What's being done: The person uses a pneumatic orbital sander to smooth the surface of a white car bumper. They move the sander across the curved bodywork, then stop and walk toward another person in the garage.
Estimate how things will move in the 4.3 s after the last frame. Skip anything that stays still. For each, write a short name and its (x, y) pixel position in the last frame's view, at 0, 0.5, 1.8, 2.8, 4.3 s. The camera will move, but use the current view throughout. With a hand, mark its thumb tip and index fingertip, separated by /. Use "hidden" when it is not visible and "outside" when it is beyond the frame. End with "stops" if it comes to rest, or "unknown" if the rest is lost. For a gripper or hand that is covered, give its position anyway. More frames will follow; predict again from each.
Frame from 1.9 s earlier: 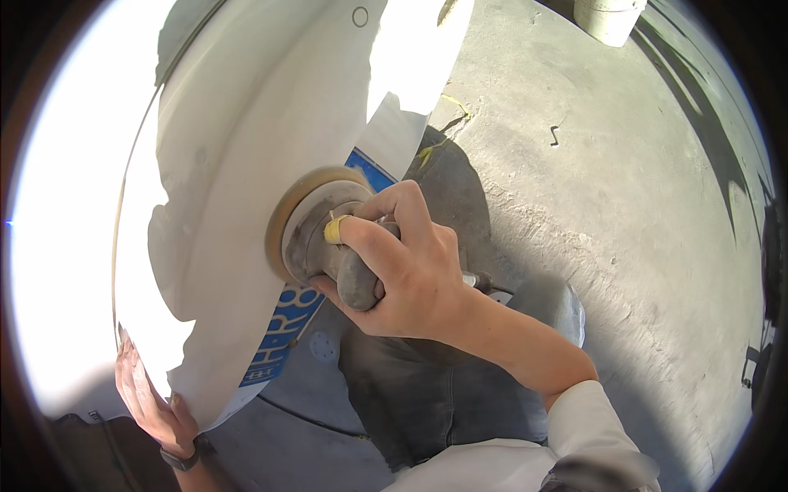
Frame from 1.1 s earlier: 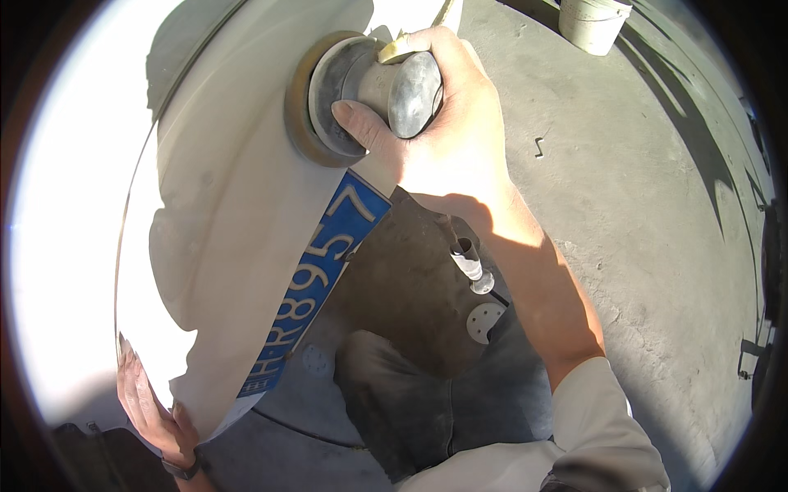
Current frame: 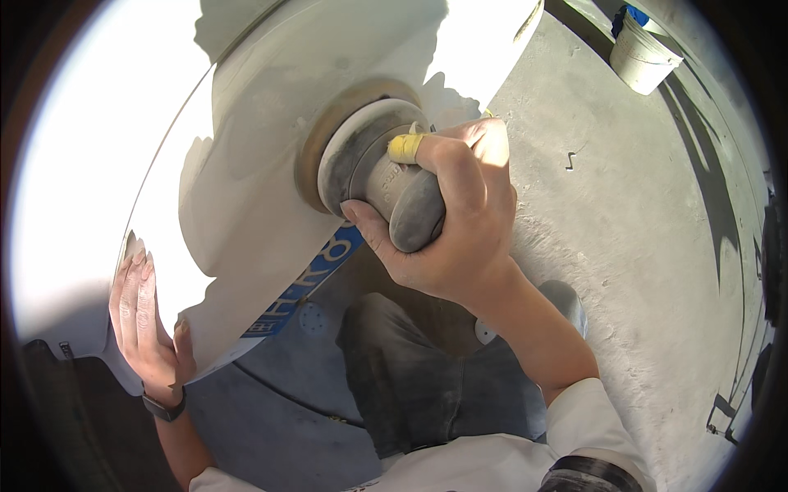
grey pneumatic orbital sander: (379, 170) (349, 254) (289, 309) (431, 178) (340, 81)
left hand: (178, 312)/(149, 263) (183, 303)/(151, 254) (291, 387)/(325, 319) (404, 335)/(400, 290) (223, 302)/(183, 227)
right hand: (367, 222)/(398, 176) (347, 267)/(355, 230) (291, 347)/(269, 343) (408, 194)/(454, 153) (278, 172)/(276, 135)

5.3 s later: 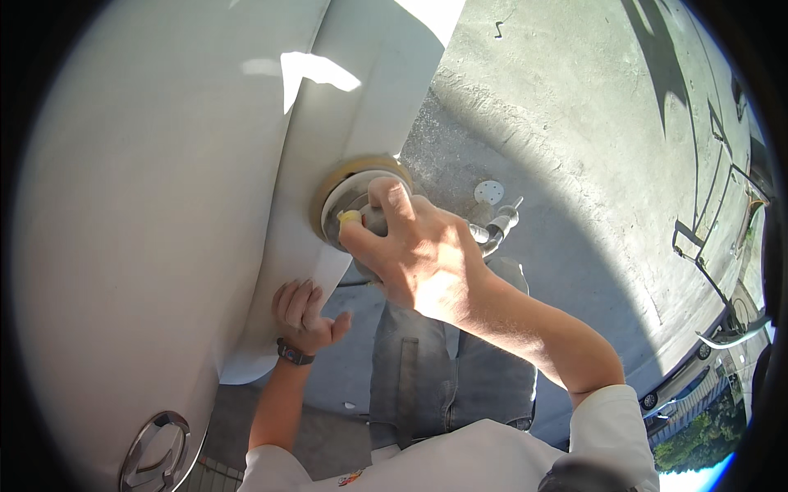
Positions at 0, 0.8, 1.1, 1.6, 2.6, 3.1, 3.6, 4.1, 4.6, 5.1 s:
grey pneumatic orbital sander: (359, 207) (332, 242) (389, 101) (368, 232) (374, 162) (462, 15) (319, 306) (321, 270) (325, 268) (321, 290)
left hand: (349, 314)/(316, 285) (360, 295)/(340, 256) (432, 162)/(434, 126) (336, 267)/(344, 242) (297, 158)/(328, 128) outside (262, 332)/(279, 296) (248, 297)/(278, 250) (253, 299)/(280, 258) (262, 331)/(283, 296)
right hand: (372, 235)/(362, 229) (354, 287)/(306, 277) (420, 181)/(384, 107) (442, 291)/(443, 227) (483, 201)/(468, 183) (550, 84)/(523, 96) (419, 324)/(406, 296) (445, 297)/(429, 252) (435, 288)/(427, 252) (417, 315)/(408, 284)

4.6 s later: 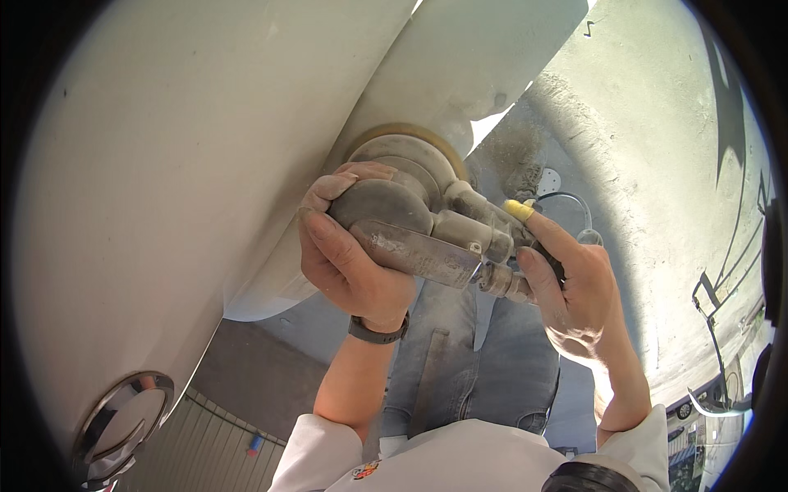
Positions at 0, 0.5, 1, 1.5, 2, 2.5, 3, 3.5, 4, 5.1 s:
grey pneumatic orbital sander: (400, 207) (381, 232) (372, 216) (373, 214) (376, 234) (442, 210) (371, 272) (351, 294) (558, 113) (486, 131)
left hand: (302, 223)/(345, 183) (300, 267)/(333, 231) (283, 249)/(322, 210) (279, 238)/(324, 197) (294, 265)/(331, 228) (372, 253)/(408, 206) (349, 319)/(361, 280) (336, 331)/(346, 306) (534, 99)/(523, 99) (485, 164)/(469, 133)
right hand: (514, 261)/(510, 220) (479, 286)/(475, 250) (485, 277)/(480, 229) (487, 277)/(481, 234) (468, 293)/(463, 250) (508, 270)/(505, 229) (458, 280)/(447, 247) (426, 301)/(414, 274) (564, 174)/(543, 156) (460, 198)/(477, 137)

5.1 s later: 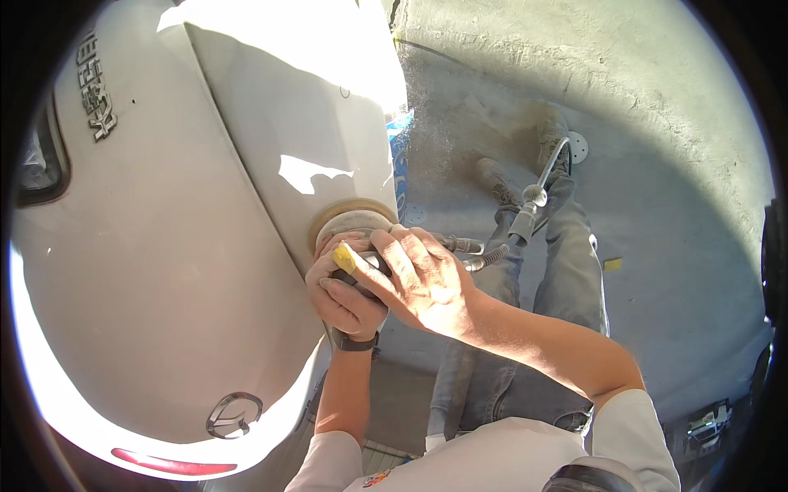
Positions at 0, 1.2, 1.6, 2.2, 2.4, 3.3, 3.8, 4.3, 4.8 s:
grey pneumatic orbital sander: (357, 234) (388, 232) (390, 159) (390, 110) (397, 157) hidden hidden hidden outside
right hand: (377, 275)/(346, 248) (392, 265)/(385, 227) (377, 198)/(402, 124) (382, 143)/(409, 96) (383, 180)/(407, 126) unknown

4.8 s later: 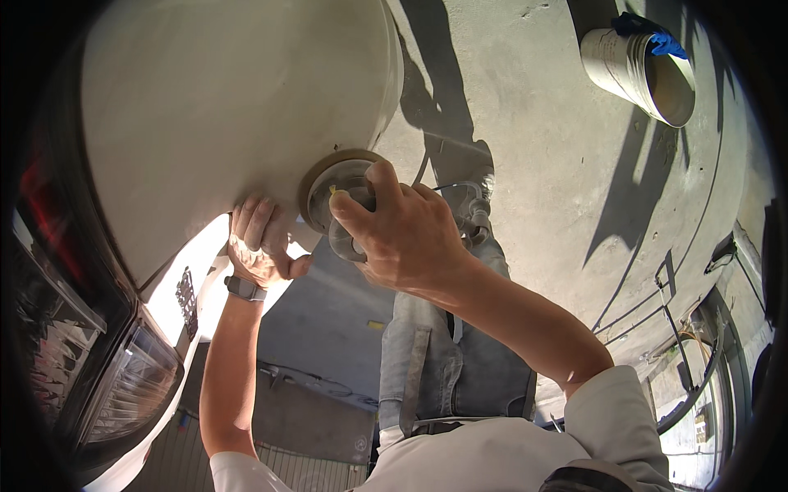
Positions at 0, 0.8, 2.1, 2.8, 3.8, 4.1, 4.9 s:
grey pneumatic orbital sander: (337, 199) (334, 207) (417, 98) (441, 111) (411, 129) (379, 176) (402, 129)
left hand: (311, 254)/(277, 206) (313, 252)/(281, 202) (302, 252)/(271, 204) (295, 248)/(267, 201) (300, 248)/(269, 194) (304, 247)/(268, 188) (300, 237)/(265, 179)
right hand: (360, 226)/(347, 192) (367, 233)/(346, 199) (392, 132)/(419, 81) (405, 134)/(459, 92) (415, 131)/(457, 86) (369, 208)/(391, 165) (394, 150)/(425, 124)

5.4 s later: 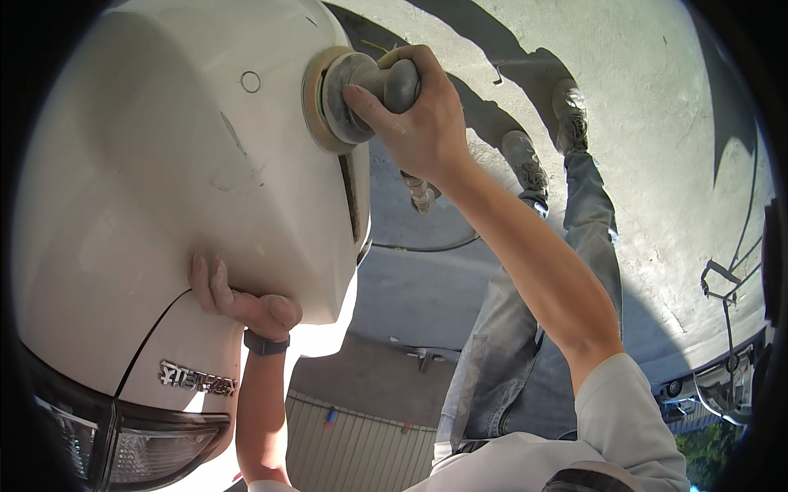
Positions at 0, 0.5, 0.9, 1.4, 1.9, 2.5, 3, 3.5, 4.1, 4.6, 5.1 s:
grey pneumatic orbital sander: (357, 93) (300, 119) (302, 51) (353, 246) (357, 260) (344, 184) (321, 139) (366, 161) (346, 165) (336, 153) (334, 128)
left hand: (271, 298)/(214, 255) (282, 304)/(221, 259) (291, 298)/(228, 254) (280, 296)/(222, 252) (263, 292)/(206, 251) (263, 293)/(207, 250) (263, 293)/(213, 251) (267, 304)/(215, 261) (273, 305)/(220, 263) stops
right hand: (339, 117)/(381, 74) (302, 115)/(341, 57) (298, 48)/(343, 18) (345, 266)/(368, 219) (350, 263)/(368, 219) (339, 219)/(362, 170) (329, 178)/(358, 132) (361, 174)/(376, 121) (347, 172)/(358, 120) (345, 188)/(361, 124) (337, 173)/(359, 109)

